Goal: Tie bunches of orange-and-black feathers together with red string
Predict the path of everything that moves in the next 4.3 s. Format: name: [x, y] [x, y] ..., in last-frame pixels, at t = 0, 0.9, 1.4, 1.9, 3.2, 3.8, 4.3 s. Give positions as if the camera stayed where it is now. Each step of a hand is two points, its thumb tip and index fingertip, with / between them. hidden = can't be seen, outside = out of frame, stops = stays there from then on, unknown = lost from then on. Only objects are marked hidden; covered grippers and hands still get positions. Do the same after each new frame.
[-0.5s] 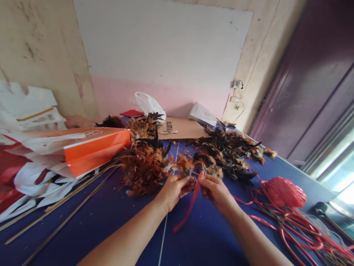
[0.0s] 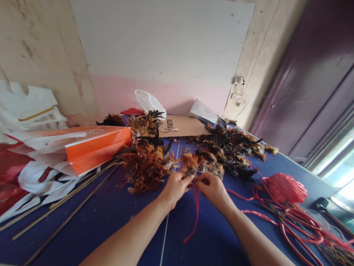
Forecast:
short red plastic string: [197, 207] [190, 198] [196, 200] [194, 206] [191, 205] [207, 175] [186, 206]
left hand: [197, 176]/[198, 178] [197, 176]/[199, 176] [192, 172]/[193, 173] [198, 177]/[199, 180] [198, 178]/[198, 181] [183, 177]/[182, 183] [194, 175]/[197, 172]
right hand: [197, 183]/[199, 185] [197, 175]/[199, 183] [200, 177]/[199, 181] [201, 175]/[199, 180] [199, 180]/[198, 182] [250, 160]/[255, 162] [211, 169]/[210, 170]

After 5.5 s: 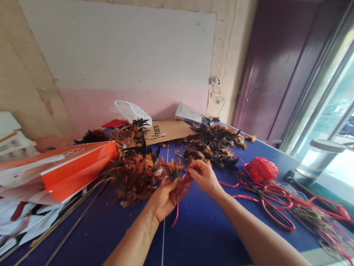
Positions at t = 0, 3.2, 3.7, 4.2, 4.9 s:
small orange feather bunch: [173, 171] [167, 164] [165, 162] [169, 167] [170, 172]
short red plastic string: [178, 207] [179, 199] [179, 191] [179, 199] [178, 206]
left hand: [179, 180]/[182, 178] [170, 176]/[170, 167] [170, 172]/[171, 165] [176, 178]/[178, 173] [177, 180]/[181, 179]

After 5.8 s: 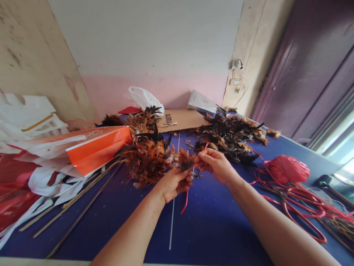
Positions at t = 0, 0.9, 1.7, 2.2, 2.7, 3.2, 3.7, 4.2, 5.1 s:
small orange feather bunch: [185, 160] [194, 174] [183, 155] [184, 154] [187, 167] [188, 152] [191, 155] [200, 156] [190, 161]
short red plastic string: [187, 196] [187, 204] [188, 196] [188, 197] [188, 201] [188, 197] [188, 197] [188, 199] [188, 202]
left hand: [191, 171]/[192, 175] [205, 188]/[202, 200] [186, 165]/[187, 168] [187, 165]/[186, 166] [190, 179]/[194, 181] [188, 166]/[186, 168] [188, 169]/[188, 170] [194, 173]/[192, 176] [194, 175]/[194, 176]
right hand: [200, 155]/[201, 158] [192, 167]/[191, 169] [191, 166]/[193, 170] [190, 171]/[190, 176] [192, 174]/[192, 179] [194, 166]/[196, 170] [190, 171]/[191, 177] [196, 166]/[198, 170] [196, 172]/[193, 176]

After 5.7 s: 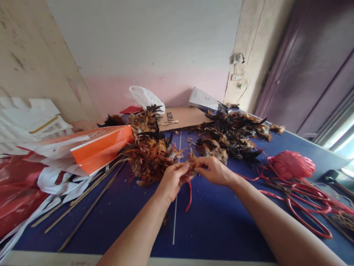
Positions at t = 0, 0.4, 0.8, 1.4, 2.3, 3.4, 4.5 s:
left hand: [191, 165]/[192, 166] [191, 166]/[193, 166] [196, 172]/[195, 172] [193, 167]/[191, 170] [193, 168]/[191, 171] [194, 173]/[192, 171] [187, 167]/[191, 166]
right hand: [197, 169]/[199, 173] [194, 165]/[196, 169] [189, 168]/[192, 171] [195, 169]/[188, 165] [193, 166]/[192, 168] [194, 169]/[190, 166] [191, 172]/[186, 169]

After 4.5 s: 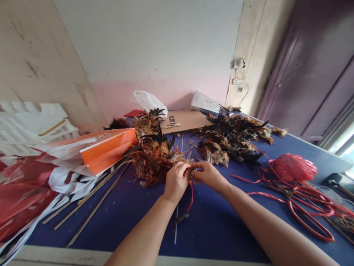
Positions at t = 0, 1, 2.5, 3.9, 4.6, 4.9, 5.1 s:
small orange feather bunch: [192, 171] [194, 166] [184, 156] [172, 156] [174, 152] stops
short red plastic string: [192, 195] [193, 193] [192, 188] [195, 182] [195, 173] [196, 171] [193, 164]
left hand: [189, 169]/[193, 168] [191, 170]/[192, 172] [179, 162]/[181, 161] [167, 165]/[169, 163] [182, 164]/[185, 164] [184, 164]/[186, 164] [186, 162]/[190, 165]
right hand: [193, 174]/[188, 171] [203, 166]/[201, 165] [208, 158]/[206, 158] [201, 188]/[200, 190] [202, 188]/[202, 187] [198, 174]/[200, 177] [199, 170]/[200, 174]

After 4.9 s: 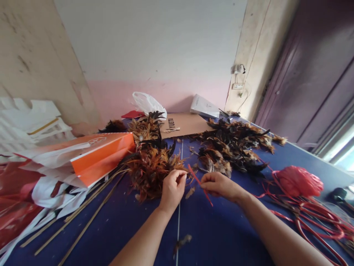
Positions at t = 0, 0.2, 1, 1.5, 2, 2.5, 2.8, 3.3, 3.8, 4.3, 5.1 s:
short red plastic string: [200, 184] [196, 177] [205, 203] [215, 206] [211, 206] [211, 205] [213, 203] [220, 223] stops
light brown feather bunch: [215, 162] [215, 162] [215, 162] [215, 162] [215, 162] [215, 162] [215, 162] [215, 162] [215, 162] [210, 157] [211, 157]
left hand: [187, 176]/[189, 176] [189, 174]/[193, 177] [201, 185]/[201, 191] [198, 186]/[197, 186] [199, 184]/[198, 187] [200, 187]/[198, 188] [196, 186]/[195, 187] [194, 181]/[193, 180] [195, 182]/[195, 181] [195, 183]/[195, 183] [200, 185]/[200, 183]
right hand: [202, 188]/[204, 191] [203, 184]/[203, 187] [201, 180]/[203, 184] [201, 185]/[201, 188] [200, 185]/[201, 186] [200, 184]/[201, 186] [203, 181]/[204, 184] [209, 178]/[207, 181] [213, 170]/[213, 171] [208, 170]/[212, 172] [215, 164]/[215, 167]

